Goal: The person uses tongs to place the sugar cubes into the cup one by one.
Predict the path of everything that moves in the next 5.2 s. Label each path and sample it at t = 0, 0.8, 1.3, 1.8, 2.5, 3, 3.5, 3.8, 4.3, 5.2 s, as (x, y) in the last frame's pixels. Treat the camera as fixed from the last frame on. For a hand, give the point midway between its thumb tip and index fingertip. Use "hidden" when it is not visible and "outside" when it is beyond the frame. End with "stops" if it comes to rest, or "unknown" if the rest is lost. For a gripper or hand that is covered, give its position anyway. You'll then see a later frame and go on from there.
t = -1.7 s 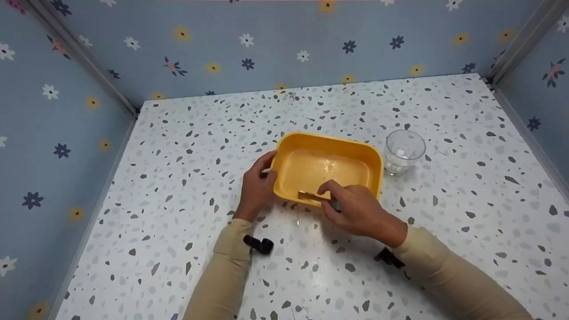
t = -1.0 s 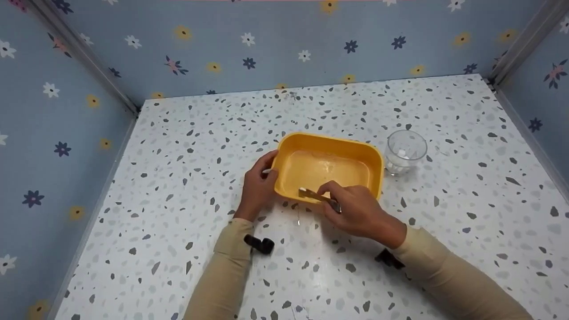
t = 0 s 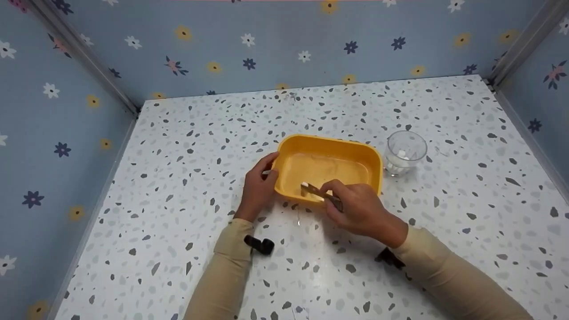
metal tongs: (328, 196) (341, 185) (346, 181) (352, 176) (362, 170) (367, 168) (376, 162) (386, 156) (399, 149) (428, 137)
white sugar cube: (305, 185) (315, 171) (319, 167) (324, 163) (332, 154) (337, 150) (344, 143) hidden hidden hidden
right hand: (319, 194) (333, 180) (338, 175) (345, 171) (354, 164) (359, 160) (368, 154) (379, 148) (394, 139) (426, 125)

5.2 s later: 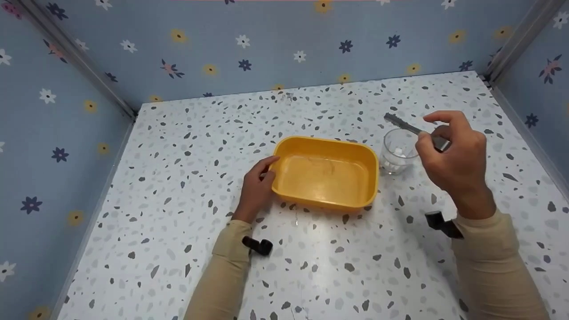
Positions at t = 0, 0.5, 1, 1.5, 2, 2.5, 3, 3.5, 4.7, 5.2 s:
metal tongs: (422, 134) (430, 133) (432, 134) (427, 137) (423, 141) (419, 144) (419, 143) (420, 141) (409, 157) (407, 166)
right hand: (420, 123) (428, 121) (427, 121) (423, 126) (414, 130) (408, 132) (409, 131) (412, 134) (401, 152) (399, 164)

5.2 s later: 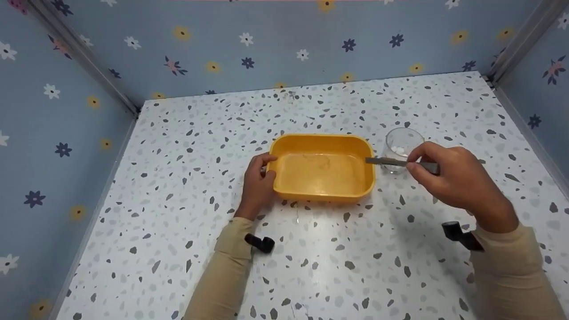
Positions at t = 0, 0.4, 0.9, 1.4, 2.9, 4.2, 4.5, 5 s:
metal tongs: (409, 164) (412, 171) (417, 179) (422, 179) (408, 181) (403, 182) (405, 186) (407, 187)
right hand: (401, 162) (408, 169) (416, 174) (422, 176) (414, 185) (409, 183) (409, 179) (412, 168)

